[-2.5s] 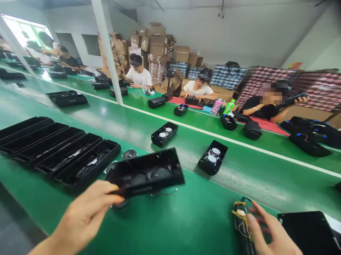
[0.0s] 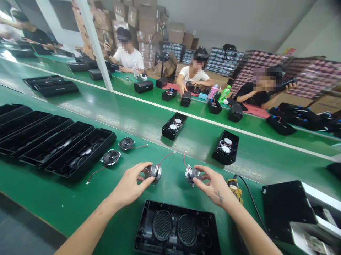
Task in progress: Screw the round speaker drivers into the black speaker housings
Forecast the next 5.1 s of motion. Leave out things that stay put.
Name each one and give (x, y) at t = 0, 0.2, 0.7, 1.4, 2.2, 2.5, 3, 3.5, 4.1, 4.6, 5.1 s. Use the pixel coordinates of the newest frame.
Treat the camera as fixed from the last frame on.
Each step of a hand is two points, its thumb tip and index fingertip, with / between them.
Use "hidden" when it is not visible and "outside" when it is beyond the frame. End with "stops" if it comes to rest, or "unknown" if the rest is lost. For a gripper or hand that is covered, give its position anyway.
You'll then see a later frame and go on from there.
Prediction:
round speaker driver: (154, 174) (168, 178) (168, 228) (167, 226) (168, 226) (168, 225) (168, 226) hidden hidden hidden (215, 234)
round speaker driver: (192, 175) (189, 179) (196, 233) (187, 228) (189, 230) (190, 229) (188, 229) (232, 248) stops
black electric screwdriver with yellow bands: (235, 191) (235, 191) (235, 191) (235, 191) (235, 191) (235, 191) (235, 191) (238, 212) (296, 232) outside outside
left hand: (153, 177)/(155, 167) (165, 184)/(167, 169) (159, 235)/(173, 215) (161, 234)/(169, 226) (164, 231)/(167, 230) (164, 230)/(168, 230) (163, 230)/(168, 228) (181, 240)/(190, 228) (184, 234)/(191, 220) (185, 239)/(196, 215) (184, 238)/(200, 227)
right hand: (194, 177)/(193, 169) (194, 187)/(191, 173) (205, 244)/(197, 218) (190, 236)/(188, 218) (193, 238)/(189, 221) (193, 236)/(189, 219) (192, 234)/(188, 217) (238, 209)/(244, 206) (329, 245)/(263, 195) unknown

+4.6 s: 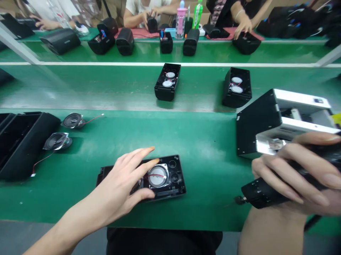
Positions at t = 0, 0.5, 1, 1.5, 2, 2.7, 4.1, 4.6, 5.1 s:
black speaker housing: (145, 180) (150, 177) (182, 175) (184, 175) stops
black electric screwdriver with yellow bands: outside hidden hidden hidden hidden (326, 149) outside outside (320, 139)
left hand: (150, 186)/(158, 163) (153, 184)/(167, 171) (187, 191)/(203, 177) (182, 193)/(200, 179) (182, 193)/(200, 179) (183, 190)/(200, 178) (185, 188)/(201, 176) (182, 187)/(202, 176) (182, 188)/(202, 177)

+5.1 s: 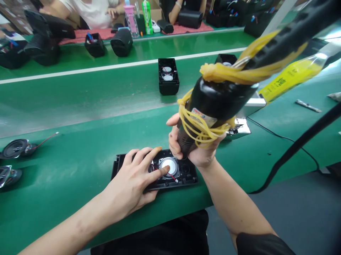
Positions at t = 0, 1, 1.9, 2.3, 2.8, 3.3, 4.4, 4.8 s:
black speaker housing: (156, 170) (156, 172) (167, 169) (170, 169) (170, 168) (169, 168) (165, 174) (173, 169)
black electric screwdriver with yellow bands: (208, 113) (313, 96) outside (278, 124) (186, 118) (184, 118) (195, 118) (257, 103)
left hand: (154, 185)/(170, 169) (156, 186)/(171, 171) (167, 186)/(177, 172) (162, 185)/(178, 170) (164, 189)/(178, 169) (164, 187)/(177, 169) (152, 179)/(158, 164) (154, 178)/(158, 161)

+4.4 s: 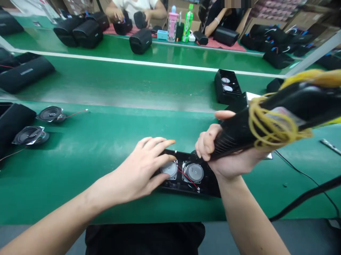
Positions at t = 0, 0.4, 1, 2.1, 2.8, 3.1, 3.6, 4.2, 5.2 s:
black speaker housing: (182, 174) (188, 172) (183, 173) (189, 171) (186, 171) (187, 172) (187, 175) (186, 164) (182, 169)
black electric screwdriver with yellow bands: (258, 127) (326, 129) outside (307, 114) (232, 103) (226, 106) (211, 124) (251, 112) outside
left hand: (168, 176)/(177, 163) (167, 175)/(174, 160) (165, 169)/(173, 158) (167, 173)/(174, 159) (170, 175)/(175, 158) (170, 175)/(174, 159) (172, 180)/(176, 160) (173, 182)/(176, 162) (167, 170)/(172, 157)

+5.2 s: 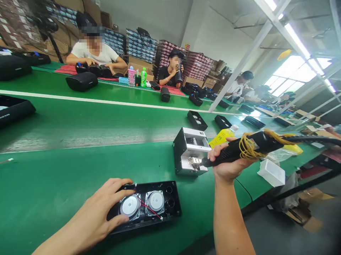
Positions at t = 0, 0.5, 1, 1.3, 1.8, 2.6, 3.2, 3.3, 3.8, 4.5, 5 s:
black speaker housing: (144, 205) (144, 206) (140, 208) (139, 208) (142, 209) (150, 204) (151, 205) (151, 205) (151, 205) (151, 208) (146, 202)
black electric screwdriver with yellow bands: (242, 149) (246, 150) (240, 145) (240, 144) (239, 150) (147, 156) (141, 157) (141, 156) (136, 161) (167, 154) (251, 144)
left hand: (128, 212)/(134, 194) (129, 213)/(134, 194) (119, 229)/(126, 197) (117, 242)/(128, 201) (119, 227)/(130, 205) (137, 232)/(140, 206) (138, 233)/(140, 206) (138, 232)/(140, 205) (138, 231)/(140, 205) (134, 238)/(135, 209) (126, 220)/(138, 193)
right hand: (265, 157)/(227, 141) (270, 156)/(230, 139) (261, 150)/(226, 138) (261, 150)/(225, 140) (269, 156)/(227, 138) (160, 159)/(132, 152) (150, 159)/(127, 152) (149, 157)/(128, 152) (146, 169)/(124, 164) (184, 156)/(153, 140) (280, 153)/(237, 135)

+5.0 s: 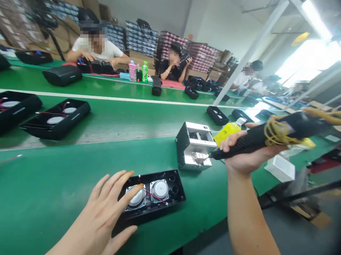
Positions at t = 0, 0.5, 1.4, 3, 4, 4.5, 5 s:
black electric screwdriver with yellow bands: (261, 137) (241, 147) (254, 141) (209, 182) (197, 182) (201, 189) hidden
left hand: (129, 214)/(141, 188) (152, 207)/(163, 194) (143, 208)/(158, 190) (148, 215)/(158, 191) (151, 214)/(158, 190) (153, 212)/(159, 190) (149, 211)/(158, 191)
right hand: (295, 145)/(244, 127) (269, 157)/(232, 141) (275, 149)/(231, 134) (230, 176)/(216, 158) (221, 184)/(194, 168) (206, 188)/(189, 178) unknown

